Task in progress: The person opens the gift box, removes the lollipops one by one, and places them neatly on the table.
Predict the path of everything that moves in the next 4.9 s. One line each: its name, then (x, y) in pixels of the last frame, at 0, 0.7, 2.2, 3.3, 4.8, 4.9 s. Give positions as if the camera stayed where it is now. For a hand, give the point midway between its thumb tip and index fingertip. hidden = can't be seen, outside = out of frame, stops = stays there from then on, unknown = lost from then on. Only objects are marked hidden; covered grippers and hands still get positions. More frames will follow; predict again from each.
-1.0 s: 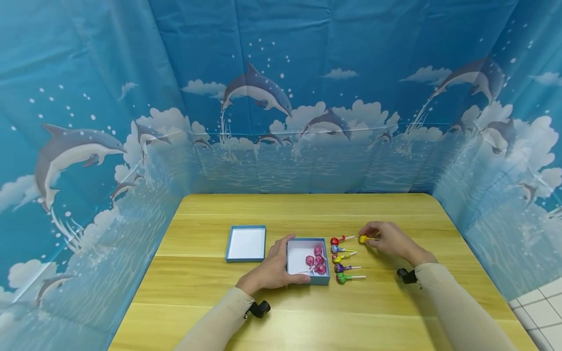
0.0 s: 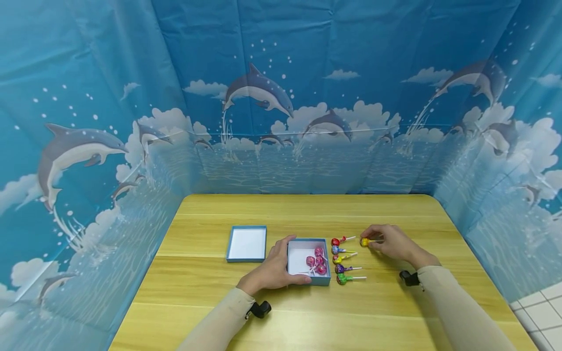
pink lollipop: (311, 262) (311, 262) (311, 262) (309, 261) (314, 248) (315, 247)
right hand: (373, 242) (365, 236) (317, 253) (313, 263) (319, 248) (320, 246)

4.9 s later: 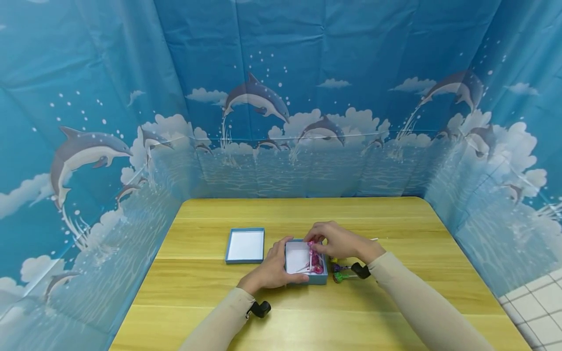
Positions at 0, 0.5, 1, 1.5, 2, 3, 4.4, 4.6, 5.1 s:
pink lollipop: (312, 246) (315, 240) (320, 235) (324, 230) (333, 228) (353, 236) (360, 250) stops
right hand: (316, 245) (319, 240) (324, 234) (328, 229) (337, 229) (358, 237) (366, 251) (367, 251) (369, 248)

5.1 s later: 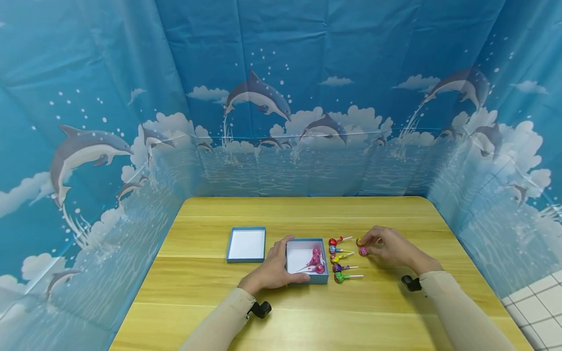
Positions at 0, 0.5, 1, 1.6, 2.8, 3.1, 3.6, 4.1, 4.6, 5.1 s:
pink lollipop: (314, 260) (314, 260) (314, 260) (314, 260) (312, 261) (311, 260) (310, 255) (310, 252) (314, 249) (319, 246)
right hand: (371, 248) (367, 245) (348, 246) (330, 251) (318, 262) (318, 263) (318, 259) (316, 254) (319, 253) (328, 251)

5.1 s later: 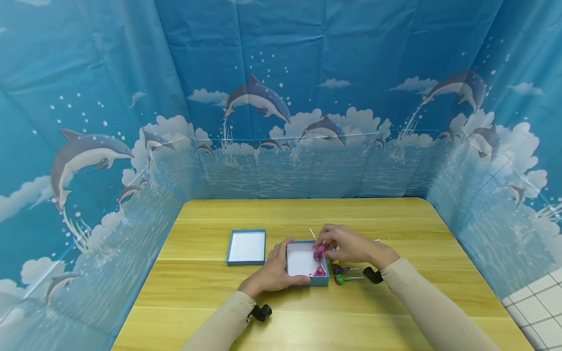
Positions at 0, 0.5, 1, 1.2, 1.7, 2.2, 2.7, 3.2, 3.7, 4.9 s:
pink lollipop: (320, 248) (329, 246) (344, 244) (351, 246) (363, 251) (366, 258) stops
right hand: (328, 252) (335, 250) (349, 248) (356, 249) (368, 254) (370, 261) (372, 262) (371, 260) (366, 255) (320, 265)

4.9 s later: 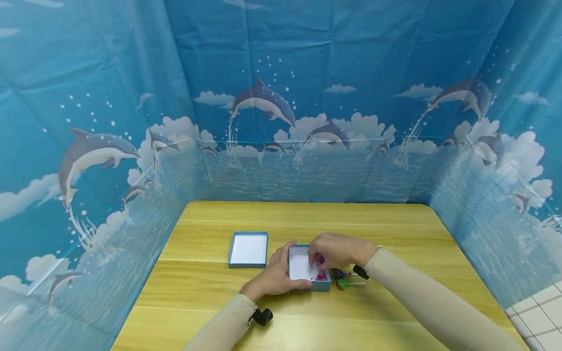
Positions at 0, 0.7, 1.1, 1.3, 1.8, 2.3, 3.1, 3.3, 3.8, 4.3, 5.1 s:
pink lollipop: (321, 276) (316, 271) (314, 266) (314, 264) (319, 257) (329, 248) (353, 243) (358, 242) (370, 244) (375, 253) (372, 272)
right hand: (322, 269) (325, 279) (321, 271) (321, 270) (324, 259) (333, 250) (357, 244) (362, 244) (373, 246) (378, 254) (377, 274)

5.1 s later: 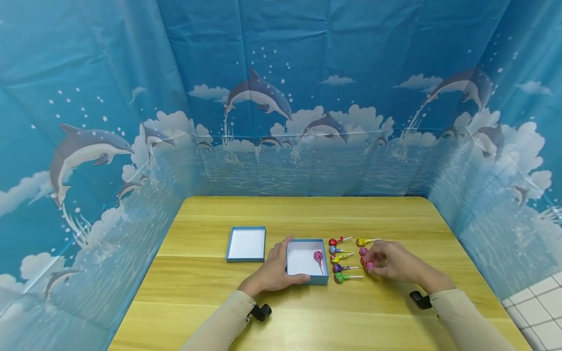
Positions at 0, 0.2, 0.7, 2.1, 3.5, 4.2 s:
right hand: (375, 268) (375, 270) (373, 271) (368, 262) (320, 258) (316, 259)

